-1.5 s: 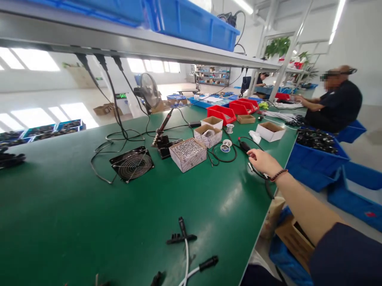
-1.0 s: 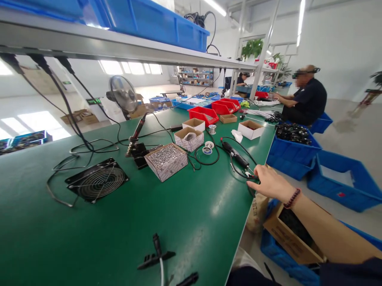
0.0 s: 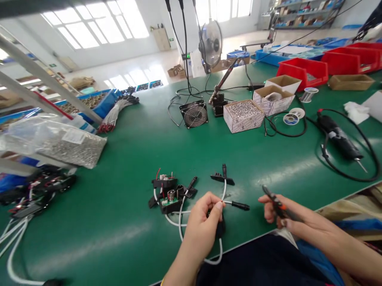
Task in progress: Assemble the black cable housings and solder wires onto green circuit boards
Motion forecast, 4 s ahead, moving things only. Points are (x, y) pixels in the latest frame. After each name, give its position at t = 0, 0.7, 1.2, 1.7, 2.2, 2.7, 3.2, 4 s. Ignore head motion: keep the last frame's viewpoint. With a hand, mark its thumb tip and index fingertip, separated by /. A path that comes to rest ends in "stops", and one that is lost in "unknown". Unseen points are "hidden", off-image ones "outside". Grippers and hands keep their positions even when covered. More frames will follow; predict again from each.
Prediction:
black and orange cutting pliers: (276, 203) (243, 215) (244, 216) (246, 214) (248, 217) (250, 217) (266, 180) (273, 182)
black circuit housing with white cable: (218, 226) (220, 229) (220, 229) (221, 229) (222, 230) (223, 231) (179, 205) (150, 162)
black circuit housing with white cable: (171, 201) (171, 201) (171, 201) (171, 201) (171, 201) (171, 201) (159, 191) (144, 179)
black circuit housing with white cable: (165, 182) (165, 182) (165, 182) (165, 182) (165, 182) (165, 182) (153, 177) (135, 170)
left hand: (222, 202)/(221, 213) (224, 206)/(223, 221) (222, 207)/(222, 222) (225, 205)/(225, 218) (226, 208)/(226, 221) (225, 207)/(225, 221) (173, 181)/(175, 188) (196, 221)/(189, 220)
right hand: (282, 218)/(266, 209) (249, 233)/(237, 231) (253, 236)/(239, 233) (253, 232)/(242, 231) (259, 236)/(245, 233) (261, 234)/(247, 234) (263, 193)/(253, 189) (272, 191)/(263, 187)

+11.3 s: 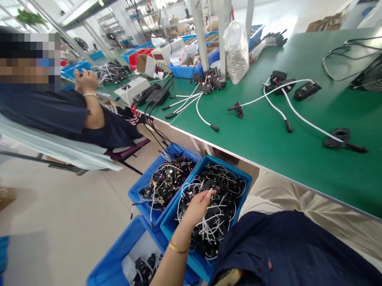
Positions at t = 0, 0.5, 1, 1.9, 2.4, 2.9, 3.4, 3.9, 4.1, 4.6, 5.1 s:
black and orange cutting pliers: hidden (310, 201) (311, 228) (374, 271) outside (320, 230) (318, 241) (322, 246) (322, 246) (318, 239) outside
black circuit housing with white cable: (216, 193) (235, 214) (280, 265) (281, 219) (281, 228) (254, 235) (257, 245) (261, 250) (262, 251) (264, 245) (263, 129)

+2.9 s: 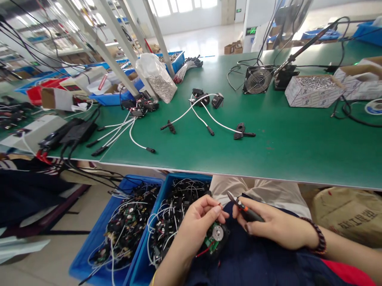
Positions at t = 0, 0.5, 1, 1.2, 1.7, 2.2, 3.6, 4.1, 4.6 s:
black and orange cutting pliers: (245, 209) (245, 219) (248, 221) (248, 221) (246, 216) (292, 158) hidden hidden hidden
black circuit housing with white cable: (215, 238) (218, 247) (221, 250) (222, 250) (223, 243) (187, 143) (210, 103) stops
black circuit housing with white cable: hidden hidden hidden hidden hidden hidden hidden (180, 235) (169, 244)
left hand: (224, 205)/(220, 210) (227, 210)/(225, 217) (229, 217)/(228, 222) (228, 217)/(227, 222) (231, 211)/(228, 219) (171, 100)/(169, 110) (182, 212)/(180, 216) (183, 226)/(180, 231) (148, 216)/(154, 233)
right hand: (248, 234)/(238, 224) (255, 240)/(242, 235) (256, 240)/(244, 239) (256, 241)/(244, 238) (254, 239)/(245, 233) (284, 166)/(280, 160) unknown

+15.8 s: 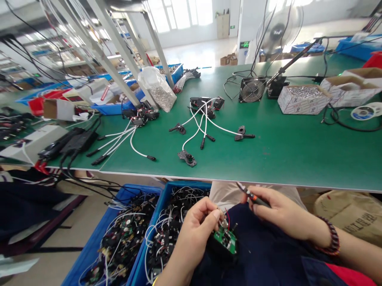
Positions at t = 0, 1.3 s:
black and orange cutting pliers: (253, 196) (295, 152)
black circuit housing with white cable: (224, 240) (226, 110)
left hand: (221, 209)/(218, 220) (190, 195)/(193, 198)
right hand: (253, 210)/(245, 208) (289, 161)/(285, 155)

